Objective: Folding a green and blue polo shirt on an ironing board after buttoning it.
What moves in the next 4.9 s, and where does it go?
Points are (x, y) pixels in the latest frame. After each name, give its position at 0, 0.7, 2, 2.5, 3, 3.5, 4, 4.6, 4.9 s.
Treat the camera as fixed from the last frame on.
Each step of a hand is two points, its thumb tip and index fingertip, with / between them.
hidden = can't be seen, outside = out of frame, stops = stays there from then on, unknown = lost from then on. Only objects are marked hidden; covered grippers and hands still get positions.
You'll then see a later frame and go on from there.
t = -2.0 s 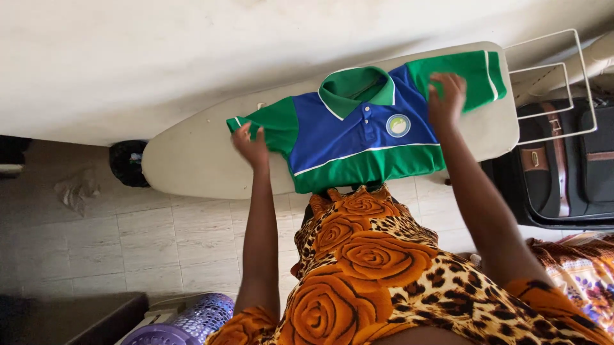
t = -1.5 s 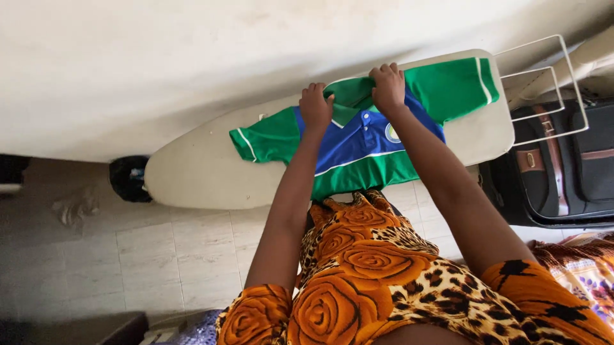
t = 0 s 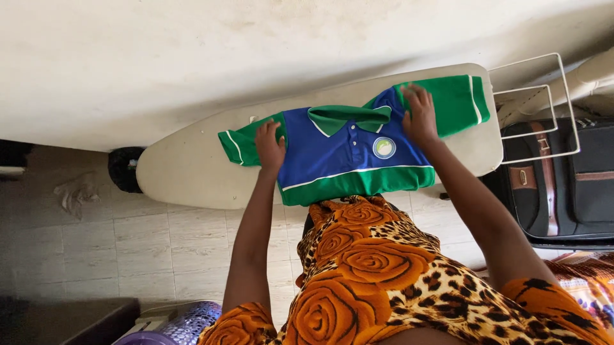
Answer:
green and blue polo shirt: (355, 149) (353, 155) (366, 193) (399, 229) (416, 286) outside outside outside outside
left hand: (282, 135)/(279, 125) (298, 130)/(294, 114) (287, 169)/(285, 173) (307, 214)/(305, 219) (306, 264)/(302, 259) outside (315, 312)/(311, 308) outside/(340, 327) outside/(354, 317)
right hand: (406, 113)/(400, 88) (403, 110)/(399, 102) (459, 157)/(456, 149) (504, 189)/(500, 184) (561, 238)/(552, 230) outside outside outside/(366, 340) (343, 338)/(353, 327)

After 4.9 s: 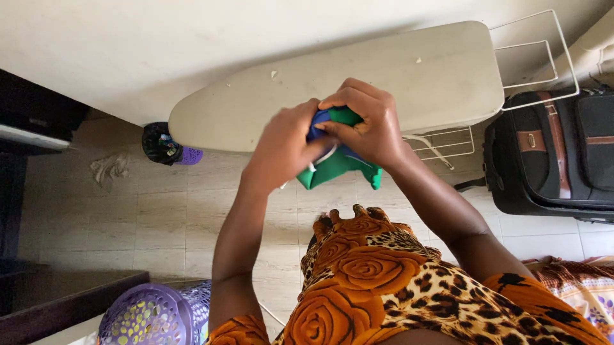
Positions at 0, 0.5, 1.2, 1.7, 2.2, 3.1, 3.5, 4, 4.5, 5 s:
green and blue polo shirt: (336, 158) (319, 151) (313, 169) (309, 180) (304, 160) (337, 158) (340, 148) (321, 122) (312, 119) (298, 124)
left hand: (340, 148)/(329, 111) (313, 127)/(318, 120) (302, 156)/(312, 144) (287, 167)/(313, 156) (269, 150)/(278, 140) (338, 157)/(339, 134) (339, 130)/(339, 127) (299, 109)/(303, 93) (286, 86)/(287, 73) (269, 96)/(275, 81)
right hand: (319, 126)/(326, 106) (341, 146)/(348, 109) (364, 158)/(372, 153) (343, 171)/(333, 124) (366, 130)/(374, 122) (322, 132)/(313, 110) (371, 147)/(378, 95) (355, 158)/(355, 149) (345, 170)/(346, 158) (336, 170)/(336, 166)

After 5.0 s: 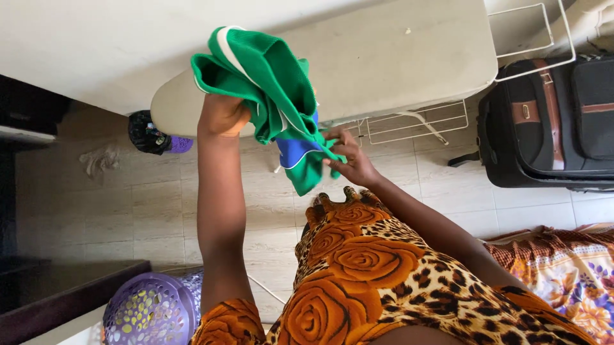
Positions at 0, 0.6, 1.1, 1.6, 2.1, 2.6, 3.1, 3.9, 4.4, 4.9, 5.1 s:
green and blue polo shirt: (280, 113) (276, 113) (252, 100) (181, 100) (170, 115) (204, 69) (302, 73) (320, 74) (313, 67) (306, 59) (305, 66)
left hand: (246, 86)/(250, 68) (233, 79)/(232, 57) (198, 64)/(189, 43) (63, 35)/(52, 10) outside outside (169, 40)/(167, 34) (200, 41)/(203, 43) (195, 36)/(197, 37) (184, 38)/(184, 34) (185, 45)/(184, 39)
right hand: (324, 160)/(324, 155) (325, 179)/(330, 169) (327, 183)/(328, 173) (324, 191)/(324, 177) (340, 155)/(342, 149) (395, 80)/(391, 70) (423, 31)/(430, 37) (416, 59)/(420, 44) (431, 38)/(431, 32) (444, 57)/(440, 45) (446, 43)/(441, 30)

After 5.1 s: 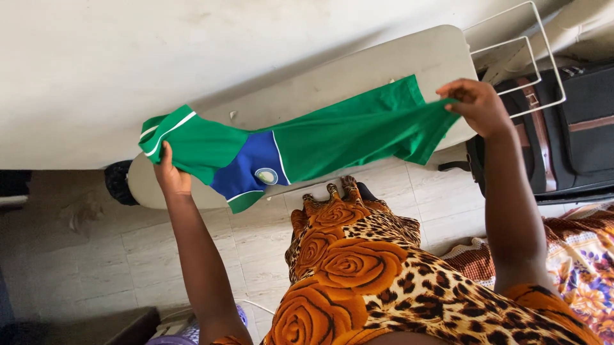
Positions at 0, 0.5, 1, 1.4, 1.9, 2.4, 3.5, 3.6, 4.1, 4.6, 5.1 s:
green and blue polo shirt: (299, 148) (299, 142) (295, 136) (286, 68) (300, 90) (304, 122) (330, 115) (333, 116) (332, 127) (332, 135) (327, 141)
left hand: (163, 142)/(160, 131) (160, 133)/(167, 123) (153, 128)/(152, 120) (118, 91)/(120, 77) (160, 125)/(160, 115) (170, 127)/(173, 122) (195, 190)/(203, 186) (206, 196)/(213, 193) (224, 218)/(225, 215) (240, 227)/(242, 224) (254, 241)/(258, 233)
right hand: (445, 109)/(438, 96) (402, 86)/(401, 65) (412, 78)/(417, 67) (458, 28)/(460, 22) (457, 47)/(456, 44) (442, 47)/(438, 45) (455, 125)/(450, 119) (453, 136)/(447, 130) (456, 155)/(447, 149) (463, 164)/(458, 160) (370, 195)/(376, 183)

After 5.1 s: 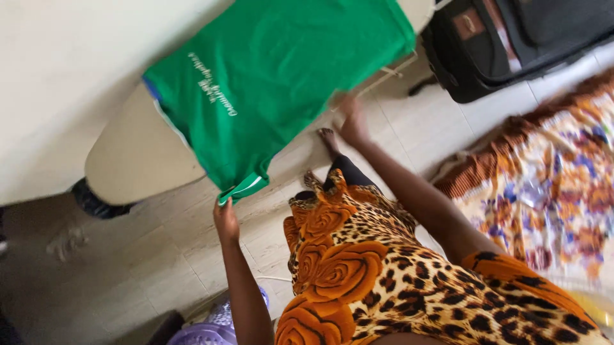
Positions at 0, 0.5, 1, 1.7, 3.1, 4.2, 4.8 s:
green and blue polo shirt: (273, 72) (277, 73) (257, 78) (274, 60) (272, 59) (275, 43) (272, 38)
left hand: (229, 198)/(232, 190) (240, 207)/(242, 194) (226, 197)/(226, 187) (190, 168)/(187, 164) (206, 158)/(202, 160) (230, 122)/(212, 118) (230, 105)/(207, 97)
right hand: (335, 120)/(337, 104) (271, 199)/(246, 182) (265, 191)/(256, 176) (262, 102)/(259, 80) (280, 79)/(275, 59) (353, 21)/outside (340, 12)/outside

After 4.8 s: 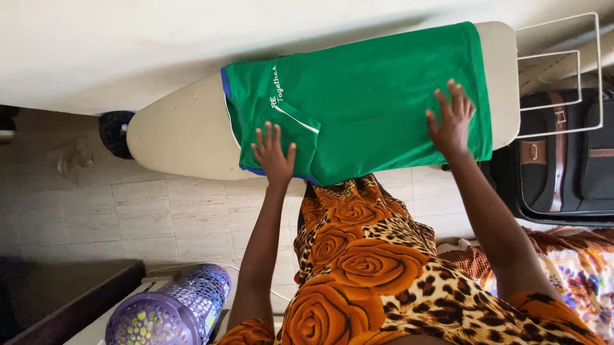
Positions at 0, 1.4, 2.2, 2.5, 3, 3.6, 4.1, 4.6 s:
green and blue polo shirt: (357, 103) (357, 109) (355, 115) stops
left hand: (290, 140)/(273, 124) (291, 166)/(284, 154) (251, 166)/(245, 166) (254, 168)/(246, 163) (261, 168)/(244, 165) (309, 186)/(301, 174) (303, 187)/(297, 181) (294, 190)/(292, 186)
right hand: (428, 111)/(437, 90) (347, 170)/(349, 147) (329, 168)/(333, 160) (334, 171)/(339, 167) (337, 180)/(340, 176) (398, 176)/(401, 178) (433, 160)/(437, 156) (455, 169)/(449, 177)

